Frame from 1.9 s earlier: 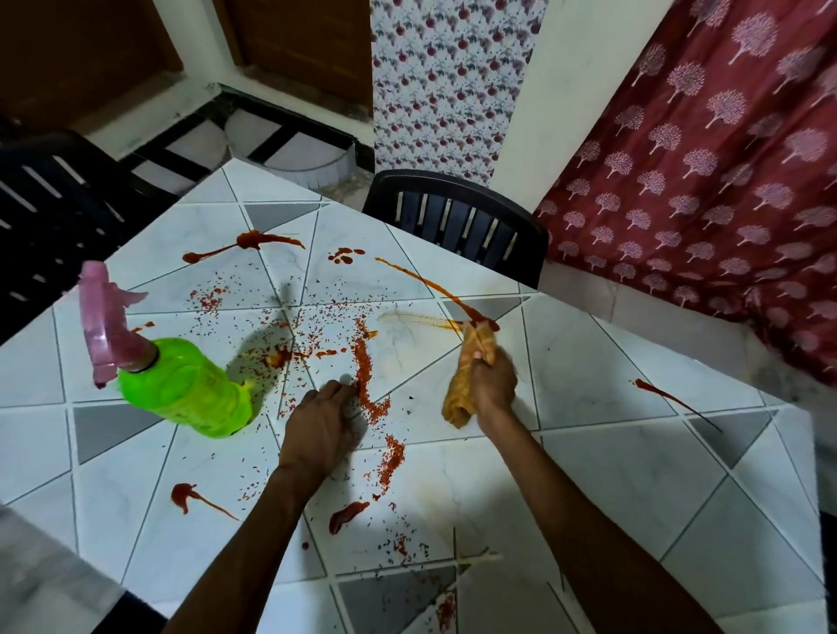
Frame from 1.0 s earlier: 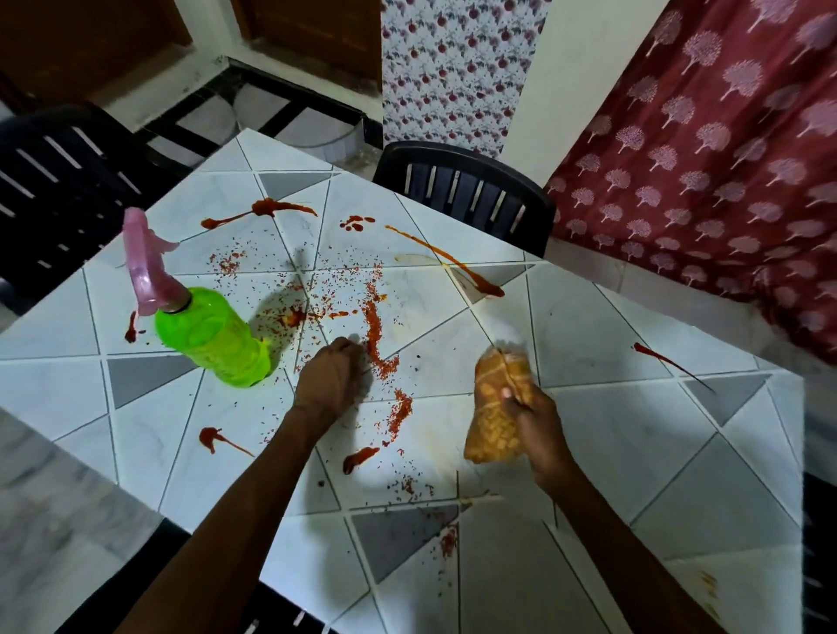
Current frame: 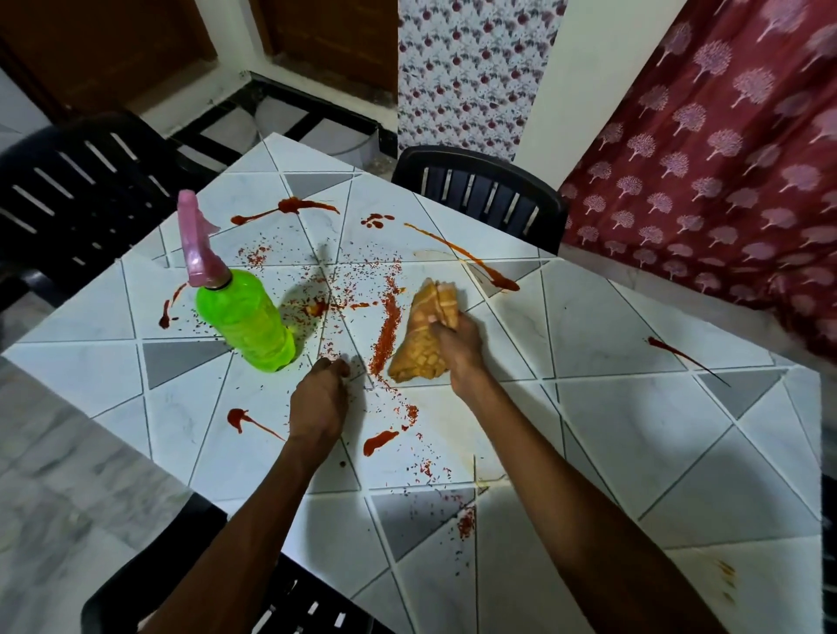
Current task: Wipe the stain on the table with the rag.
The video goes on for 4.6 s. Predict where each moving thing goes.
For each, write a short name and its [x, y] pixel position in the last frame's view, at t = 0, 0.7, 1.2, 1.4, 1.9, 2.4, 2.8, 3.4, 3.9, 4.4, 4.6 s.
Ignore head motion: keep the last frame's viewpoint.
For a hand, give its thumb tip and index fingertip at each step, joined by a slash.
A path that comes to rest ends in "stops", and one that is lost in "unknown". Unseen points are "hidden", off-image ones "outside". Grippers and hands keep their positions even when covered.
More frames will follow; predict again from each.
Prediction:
orange patterned rag: [424, 332] [436, 348] [486, 398] [549, 507] [416, 445] [387, 381] [491, 545] [343, 467] [429, 555] [531, 515] [421, 432]
left hand: [338, 384]/[346, 370] [356, 398]/[346, 374] [342, 414]/[336, 389] [344, 418]/[338, 395] [336, 412]/[341, 395] [322, 405]/[335, 389] [313, 426]/[321, 413] [261, 477]/[278, 456] [287, 470]/[295, 459] [339, 462]/[353, 435] [327, 454]/[327, 434]
right hand: [429, 321]/[425, 314] [439, 333]/[440, 329] [487, 384]/[493, 378] [557, 490]/[562, 481] [424, 430]/[432, 419] [393, 372]/[390, 362] [497, 528]/[499, 522] [346, 452]/[372, 438] [439, 550]/[436, 537] [543, 494]/[541, 492] [426, 409]/[426, 409]

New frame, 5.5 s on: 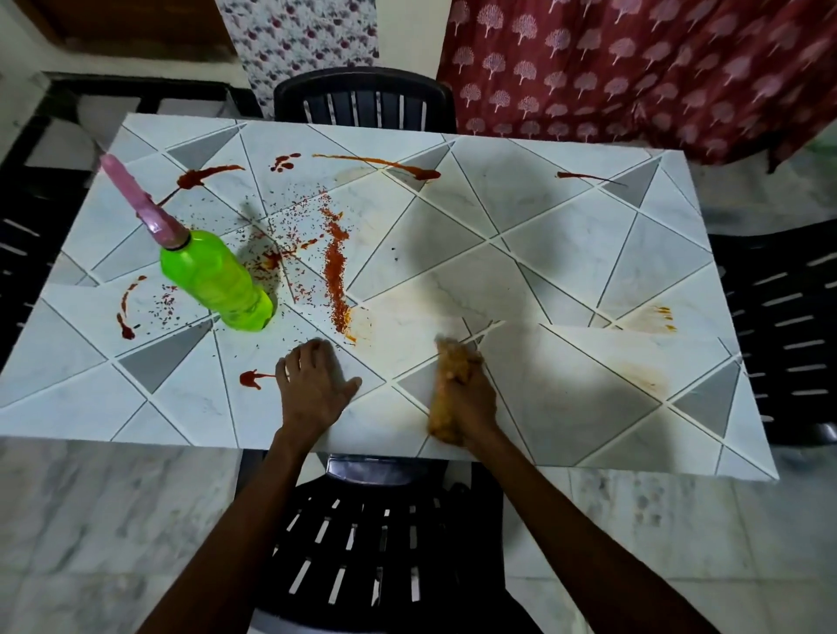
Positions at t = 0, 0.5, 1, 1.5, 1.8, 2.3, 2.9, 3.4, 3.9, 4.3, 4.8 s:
orange patterned rag: [447, 387] [467, 304] [481, 287] [383, 324] [408, 370] [354, 395] [308, 341] [407, 399] [532, 466] [543, 458] [438, 406]
green spray bottle with pink nozzle: [208, 271] [208, 271] [208, 271] [208, 271] [208, 271] [208, 271] [218, 265] [347, 263] [549, 313] [567, 317] [570, 323]
left hand: [358, 387]/[323, 358] [359, 380]/[321, 344] [359, 378]/[319, 341] [359, 393]/[319, 357] [315, 370]/[319, 358] [260, 361]/[258, 356] [230, 293]/[204, 239] [344, 295]/[349, 224] [556, 350]/[565, 285] [571, 351]/[586, 291] [400, 306]/[405, 296]
right hand: [444, 366]/[451, 363] [472, 293]/[468, 292] [480, 263]/[481, 268] [378, 301]/[384, 309] [414, 352]/[407, 346] [366, 384]/[362, 372] [325, 334]/[321, 328] [425, 402]/[426, 389] [559, 480]/[546, 460] [572, 464]/[555, 448] [450, 396]/[452, 395]

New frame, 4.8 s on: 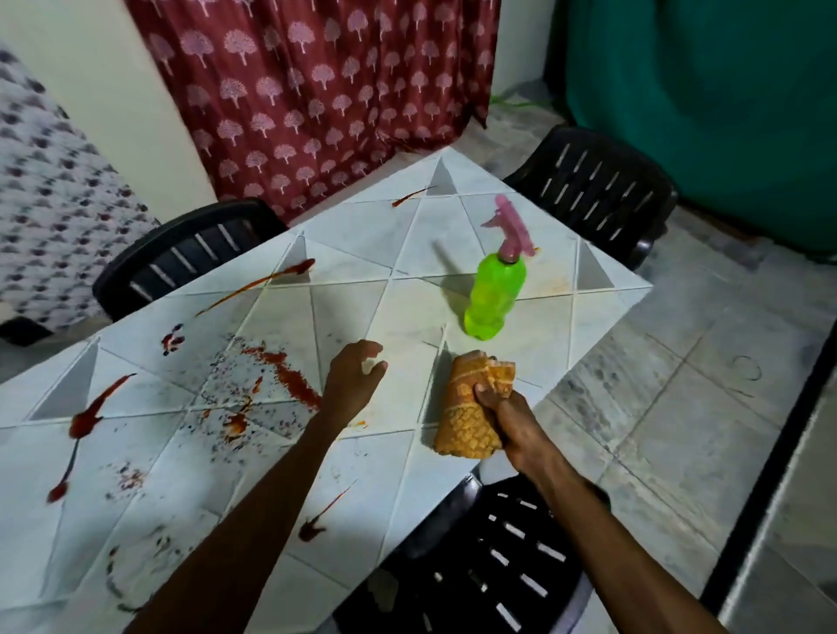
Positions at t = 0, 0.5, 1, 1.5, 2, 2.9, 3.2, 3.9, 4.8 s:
orange patterned rag: [469, 405] [370, 420] [260, 505] [358, 377] [228, 454] [332, 429] [263, 486] [395, 436] [359, 503]
left hand: [384, 364]/[379, 355] [275, 474]/[250, 430] [240, 515]/[217, 461] [215, 492]/[185, 454] [199, 483]/[183, 453] [201, 438]/[205, 422] [206, 440]/[208, 424] [214, 463]/[206, 441] [209, 510]/[186, 480]
right hand: [473, 390]/[470, 391] [362, 409]/[370, 401] [257, 495]/[257, 475] [349, 367]/[357, 366] [224, 466]/[229, 442] [332, 431]/[334, 409] [260, 475]/[262, 453] [381, 424]/[396, 408] [353, 492]/[366, 480]

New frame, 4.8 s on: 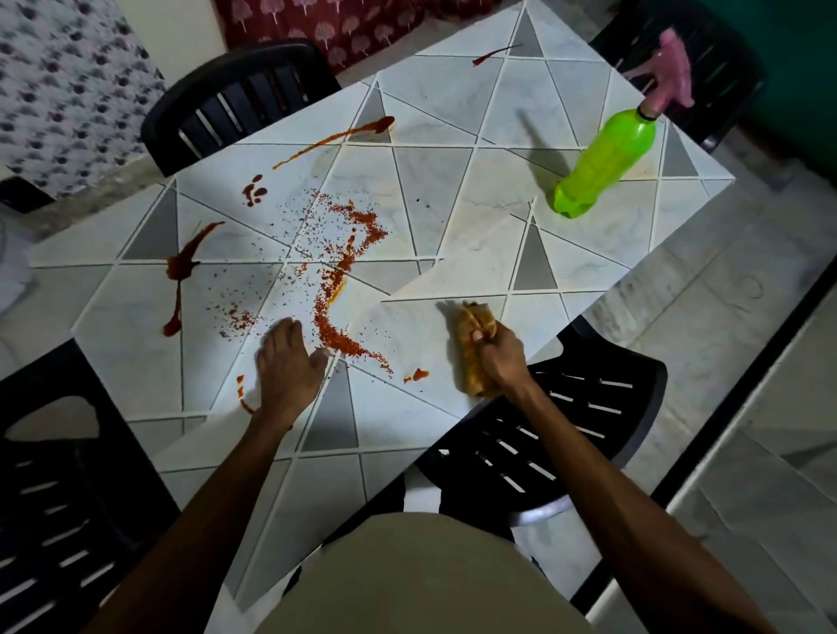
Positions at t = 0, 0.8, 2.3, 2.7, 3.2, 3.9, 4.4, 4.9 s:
orange patterned rag: [472, 348] [462, 190] [390, 147] [288, 212] [321, 240] [272, 251] [276, 188] [205, 209]
left hand: [324, 350]/[296, 324] [299, 281]/[277, 255] [272, 281]/[266, 264] [260, 287]/[253, 271] [253, 288]/[246, 274] [245, 287]/[240, 272] [239, 283]/[232, 265] [233, 307]/[220, 287]
right hand: [474, 335]/[472, 331] [454, 184]/[464, 186] [388, 161]/[388, 135] [296, 223]/[275, 193] [324, 233]/[304, 222] [289, 246]/[262, 241] [289, 183]/[260, 174] [219, 210]/[201, 201]

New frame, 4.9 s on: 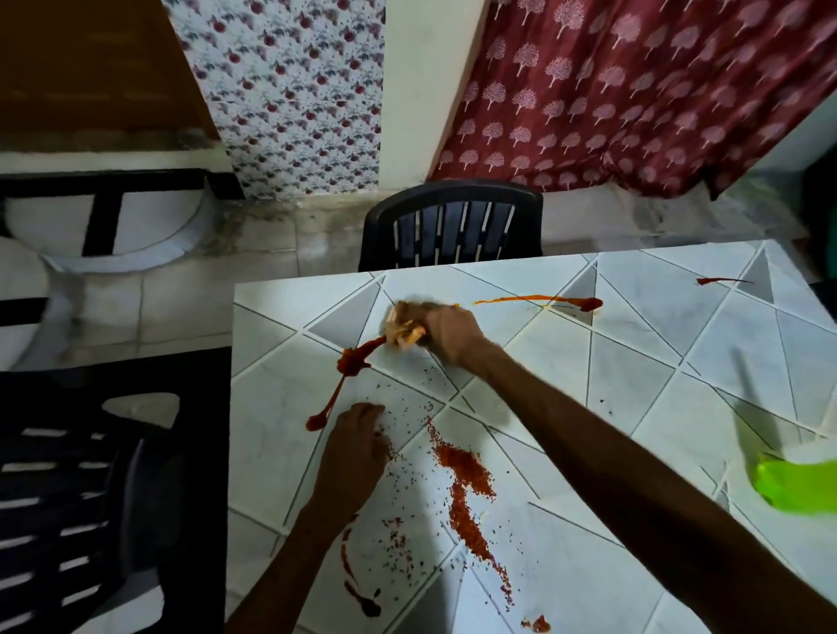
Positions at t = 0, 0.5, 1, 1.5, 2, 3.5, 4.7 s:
orange patterned rag: [407, 327] [437, 461] [370, 386] [420, 521] [348, 478] [434, 549] [374, 408]
left hand: [382, 433]/[378, 404] [376, 439]/[377, 412] [332, 470]/[327, 444] [308, 511]/[308, 484] [299, 533]/[314, 503] [296, 543]/[278, 503] [319, 497]/[287, 447]
right hand: [419, 335]/[406, 317] [458, 457]/[426, 434] [384, 387]/[355, 375] [444, 510]/[403, 496] [360, 474]/[346, 456] [446, 536]/[430, 534] [382, 407]/[358, 399]

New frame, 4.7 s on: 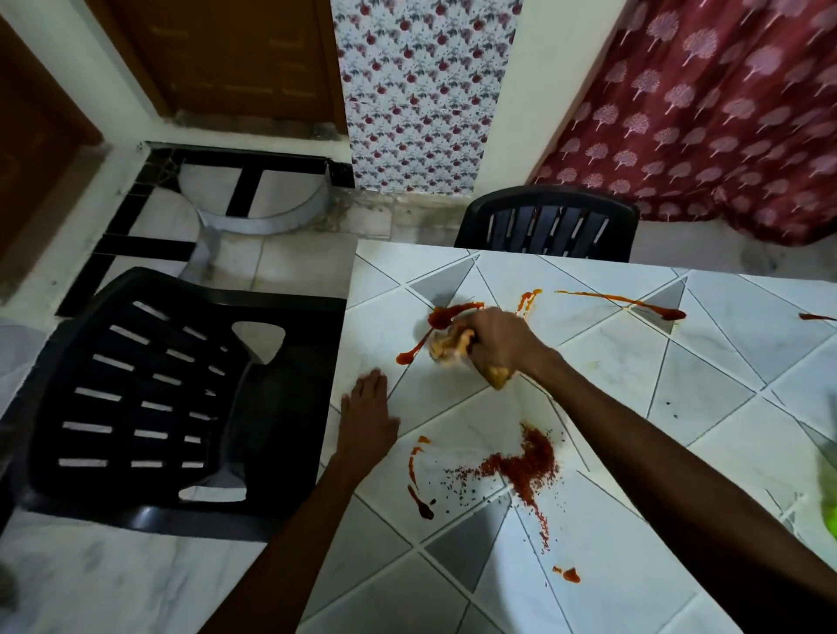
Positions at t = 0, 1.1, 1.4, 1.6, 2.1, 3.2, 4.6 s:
orange patterned rag: [460, 348] [481, 369] [473, 448] [498, 451] [589, 404] [651, 525] [537, 479]
left hand: [397, 416]/[380, 371] [398, 420]/[381, 374] [412, 422]/[413, 391] [443, 428]/[446, 404] [453, 435]/[469, 409] [463, 463]/[473, 432] [459, 458]/[473, 429]
right hand: [468, 347]/[448, 339] [492, 370]/[482, 358] [491, 450]/[482, 441] [513, 456]/[491, 429] [585, 407]/[588, 397] [661, 545]/[653, 509] [531, 499]/[536, 467]

